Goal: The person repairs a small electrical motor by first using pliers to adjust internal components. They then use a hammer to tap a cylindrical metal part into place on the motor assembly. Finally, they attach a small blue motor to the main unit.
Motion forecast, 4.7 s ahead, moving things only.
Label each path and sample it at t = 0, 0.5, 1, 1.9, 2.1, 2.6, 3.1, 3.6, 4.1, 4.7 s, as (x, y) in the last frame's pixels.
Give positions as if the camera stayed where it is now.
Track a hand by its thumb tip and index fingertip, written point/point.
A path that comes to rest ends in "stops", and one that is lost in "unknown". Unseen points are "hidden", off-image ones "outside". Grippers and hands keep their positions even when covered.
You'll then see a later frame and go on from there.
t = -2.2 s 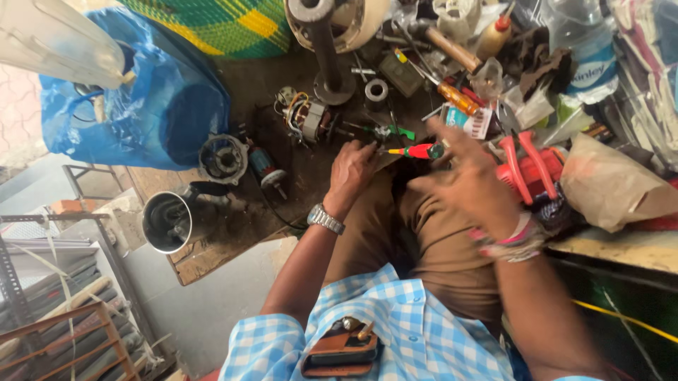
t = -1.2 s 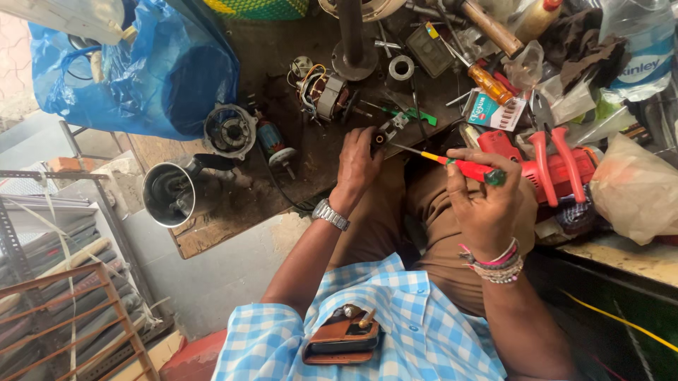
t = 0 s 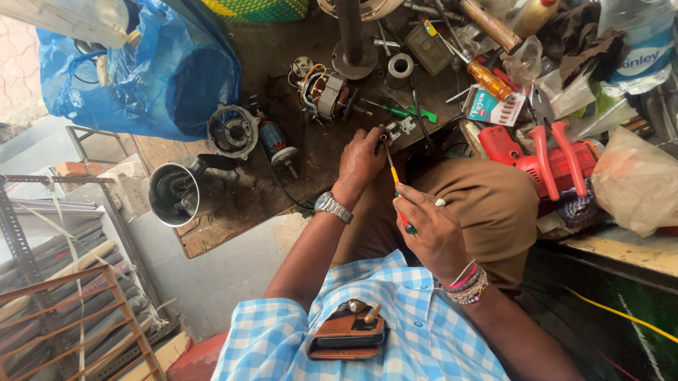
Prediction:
red and yellow screwdriver: (398, 187) (398, 190) (485, 36) (447, 70) stops
small oil bottle with red cap: (534, 16) (534, 16) (534, 16) (575, 3) (489, 77) (421, 129) (412, 131) (410, 132) (405, 134) (405, 135)
left hand: (386, 144)/(382, 126) (384, 144)/(383, 126) (387, 149)/(379, 130) (378, 150)/(370, 131) stops
right hand: (399, 212)/(397, 196) (396, 214)/(395, 201) (482, 62)/(499, 47) (545, 14)/outside (471, 98)/(504, 59) (414, 143)/(424, 118) (407, 145)/(410, 121) (406, 143)/(410, 121) (400, 147)/(405, 125) (401, 146)/(404, 124)

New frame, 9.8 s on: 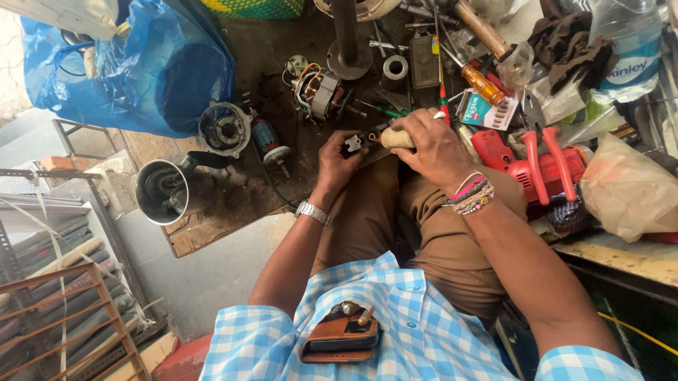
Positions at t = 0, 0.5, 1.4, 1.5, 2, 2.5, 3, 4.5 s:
small oil bottle with red cap: (398, 139) (398, 138) (398, 133) (398, 133) (398, 134) (392, 136) (409, 128) (400, 137)
right hand: (394, 152)/(396, 128) (394, 150)/(395, 127) (393, 145)/(397, 123) (394, 146)/(398, 124) (394, 147)/(399, 123) (389, 148)/(393, 126) (402, 139)/(414, 114) (395, 149)/(401, 126)

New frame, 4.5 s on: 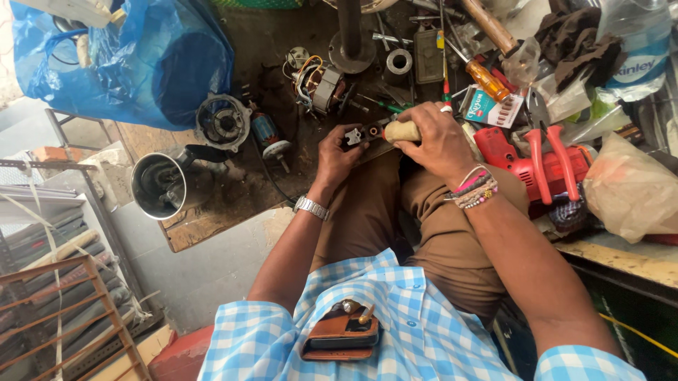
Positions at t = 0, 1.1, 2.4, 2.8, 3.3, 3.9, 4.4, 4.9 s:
metal motor bearing bracket: (373, 131) (372, 133) (374, 131) (377, 130) (361, 99) (424, 84) stops
small oil bottle with red cap: (403, 131) (399, 132) (579, 11) (535, 18) (522, 22) stops
left hand: (366, 145)/(359, 126) (367, 145)/(359, 125) (367, 141)/(360, 125) (368, 143)/(362, 125) (357, 124)/(342, 107) (335, 77)/(289, 41) (344, 91)/(306, 57) (343, 99)/(312, 58)
right hand: (397, 144)/(404, 119) (393, 143)/(400, 120) (563, 23)/(613, 3) (534, 31)/outside (410, 103)/(410, 86) (443, 85)/(440, 80) (446, 79)/(441, 77) (442, 78)/(439, 77)

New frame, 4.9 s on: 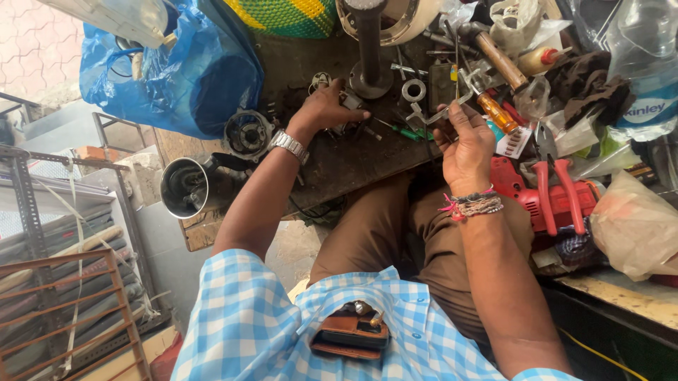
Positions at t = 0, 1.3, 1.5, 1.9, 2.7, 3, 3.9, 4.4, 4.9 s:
metal motor bearing bracket: (443, 112) (413, 114) (402, 142) hidden hidden hidden hidden (400, 144) (410, 114)
electric motor with black fan disc: (341, 112) (355, 121) (350, 124) (371, 133) (378, 132) (376, 135) (371, 134) stops
left hand: (364, 118)/(338, 80) (327, 114)/(353, 107) (325, 115)/(349, 106) (344, 129)/(355, 111) (348, 127)/(357, 113) (349, 126)/(357, 112) (343, 130)/(356, 117) (342, 124)/(360, 114) (339, 126)/(359, 116)
right hand: (458, 105)/(456, 104) (412, 126)/(422, 116) (397, 140)/(409, 130) (372, 161)/(390, 109) (368, 155)/(391, 98) (371, 156)/(383, 100) (367, 154)/(388, 98) (414, 126)/(423, 119) (411, 133)/(423, 121)

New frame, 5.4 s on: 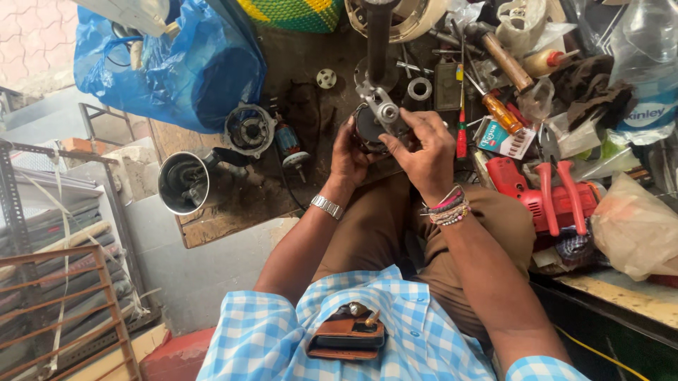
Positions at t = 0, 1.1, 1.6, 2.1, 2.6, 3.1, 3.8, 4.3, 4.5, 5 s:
right hand: (383, 136)/(402, 110) (379, 136)/(392, 110) (426, 116)/(430, 105) (364, 143)/(408, 88) (368, 151)/(408, 97) (370, 147)/(408, 97) (375, 143)/(414, 101) (363, 140)/(408, 89) (362, 141)/(406, 91) (372, 148)/(404, 91)

